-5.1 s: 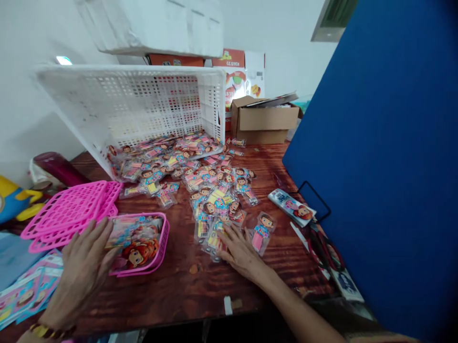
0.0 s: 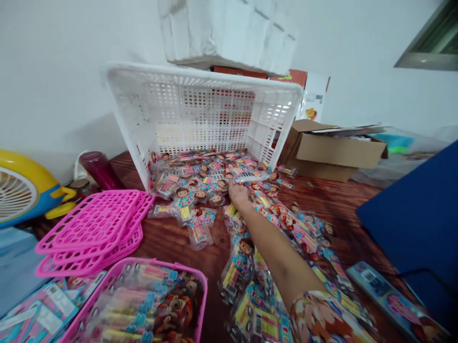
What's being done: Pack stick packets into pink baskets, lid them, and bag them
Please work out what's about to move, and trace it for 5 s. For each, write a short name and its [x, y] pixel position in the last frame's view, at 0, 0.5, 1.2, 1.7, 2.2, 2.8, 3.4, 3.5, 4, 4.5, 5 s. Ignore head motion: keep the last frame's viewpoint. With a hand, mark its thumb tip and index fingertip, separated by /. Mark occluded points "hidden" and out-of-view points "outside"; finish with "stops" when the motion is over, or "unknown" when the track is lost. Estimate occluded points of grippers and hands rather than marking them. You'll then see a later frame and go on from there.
right hand: [230, 190]/[231, 179] [256, 173]/[251, 157] [261, 247]/[261, 225] [287, 320]/[275, 289] [296, 268]/[287, 246] outside outside outside outside/[312, 335] outside outside

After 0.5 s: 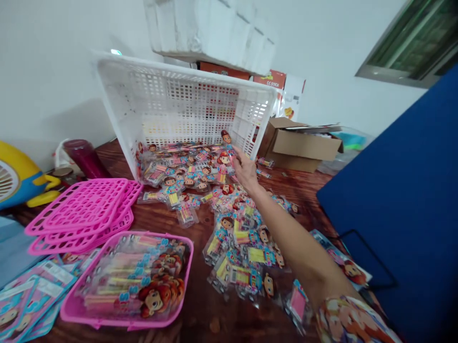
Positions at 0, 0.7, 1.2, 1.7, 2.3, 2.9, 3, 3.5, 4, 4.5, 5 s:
stack of cartoon stick packets: hidden hidden hidden hidden [215, 337] outside outside outside outside outside outside
right hand: [236, 160]/[233, 147] [239, 220]/[240, 204] [255, 267]/[248, 249] [266, 235]/[261, 220] [270, 306]/[264, 294] [273, 339]/[258, 324] [269, 337]/[263, 331] [288, 295]/[272, 276] [291, 302]/[282, 295] [267, 291]/[250, 283] [259, 289]/[250, 283]

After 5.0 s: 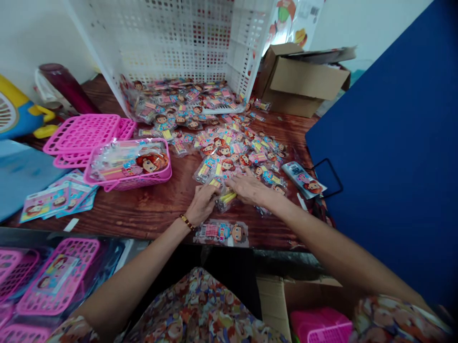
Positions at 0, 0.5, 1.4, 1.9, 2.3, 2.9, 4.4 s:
stack of cartoon stick packets: [221, 232] [220, 230] [274, 203] [213, 221] stops
left hand: [215, 197]/[220, 196] [193, 230]/[196, 226] [197, 230]/[199, 220] [206, 222]/[202, 197] [203, 226]/[214, 206] [200, 226]/[208, 218] [200, 227]/[208, 218]
right hand: [236, 190]/[230, 189] [224, 232]/[221, 221] [277, 205]/[273, 199] [216, 227]/[213, 211] [217, 227]/[215, 219] [233, 184]/[230, 186] [242, 186]/[239, 177]

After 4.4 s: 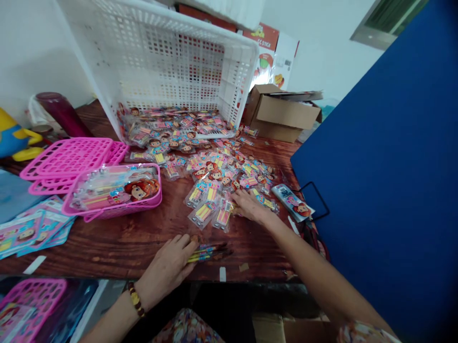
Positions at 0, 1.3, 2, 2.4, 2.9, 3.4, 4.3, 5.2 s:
stack of cartoon stick packets: [204, 252] [201, 268] [203, 269] stops
small bunch of cartoon stick packets: hidden [201, 213] [198, 212] [205, 213] [210, 227] [235, 222] [245, 214] [251, 211]
left hand: [189, 259]/[199, 248] [187, 277]/[196, 269] [188, 277]/[196, 270] [188, 278]/[197, 270] [187, 276]/[197, 269] [188, 275]/[197, 268] stops
right hand: [233, 210]/[231, 200] [221, 204]/[212, 196] [200, 220]/[198, 205] [202, 222]/[200, 210] [210, 232]/[208, 216] [230, 234]/[227, 215] [241, 216]/[243, 208] [240, 213]/[242, 199]

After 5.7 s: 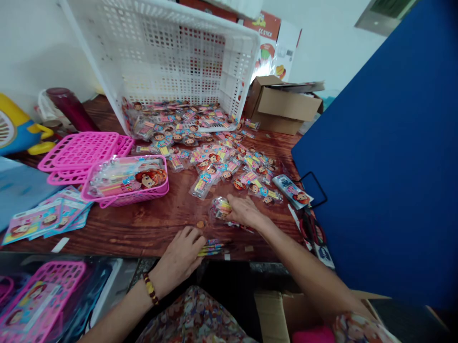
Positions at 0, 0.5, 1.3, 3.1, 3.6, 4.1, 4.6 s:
stack of cartoon stick packets: [211, 248] [207, 250] [213, 240] [173, 221] stops
small bunch of cartoon stick packets: [230, 212] [212, 231] hidden hidden hidden hidden hidden
handful of cartoon stick packets: hidden hidden hidden [267, 217] [240, 210] [245, 211] [244, 210]
left hand: [199, 252]/[204, 249] [200, 249]/[204, 237] [201, 245]/[211, 227] [161, 229]/[166, 214] stops
right hand: [225, 219]/[226, 204] [210, 240]/[205, 228] [235, 228]/[226, 222] [266, 211]/[277, 206] [236, 203]/[237, 191] [244, 217]/[236, 206] [236, 216]/[248, 214]

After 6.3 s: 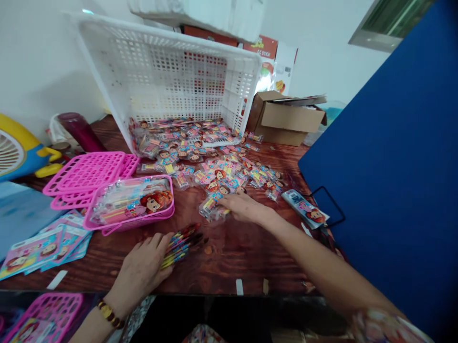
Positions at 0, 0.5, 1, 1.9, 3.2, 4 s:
handful of cartoon stick packets: [222, 210] [229, 213] [220, 205] [206, 193] [244, 186] [271, 241]

